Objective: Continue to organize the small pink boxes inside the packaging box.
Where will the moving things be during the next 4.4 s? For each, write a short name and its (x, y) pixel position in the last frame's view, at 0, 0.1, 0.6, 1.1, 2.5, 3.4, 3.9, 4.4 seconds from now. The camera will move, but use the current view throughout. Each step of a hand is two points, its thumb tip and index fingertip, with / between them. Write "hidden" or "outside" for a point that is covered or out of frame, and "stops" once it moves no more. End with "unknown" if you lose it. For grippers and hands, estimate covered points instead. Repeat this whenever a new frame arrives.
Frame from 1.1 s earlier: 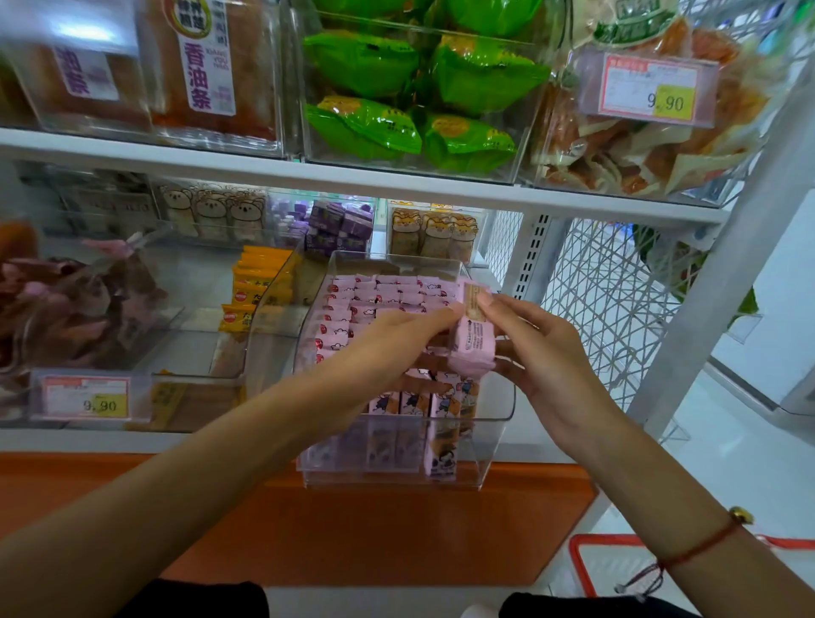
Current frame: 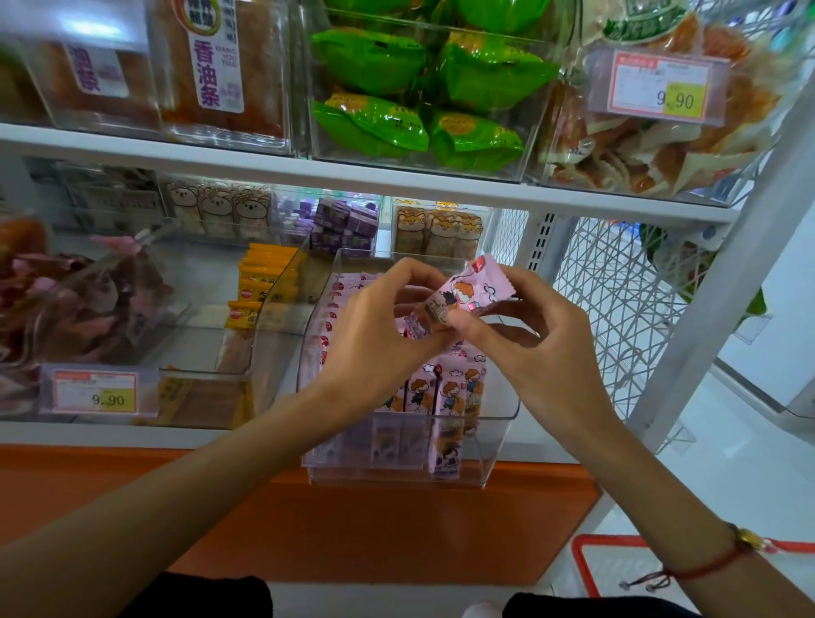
small pink snack packet: (461, 296) (468, 298) (534, 308) (477, 393) (492, 354) (492, 354) (492, 354) (482, 385)
clear plastic bin of pink packets: (405, 380) (405, 380) (405, 380) (405, 380) (428, 318) (416, 343) stops
left hand: (465, 328)/(451, 284) (478, 337)/(458, 273) (469, 377)/(471, 324) (451, 384)/(460, 361) (378, 221)/(376, 257) (360, 315)/(367, 290) (446, 342)/(453, 309) (462, 364)/(459, 327)
right hand: (454, 309)/(466, 263) (468, 299)/(470, 269) (542, 295)/(564, 268) (457, 383)/(459, 342) (513, 275)/(505, 266) (448, 392)/(440, 383) (481, 326)/(474, 311) (486, 336)/(481, 333)

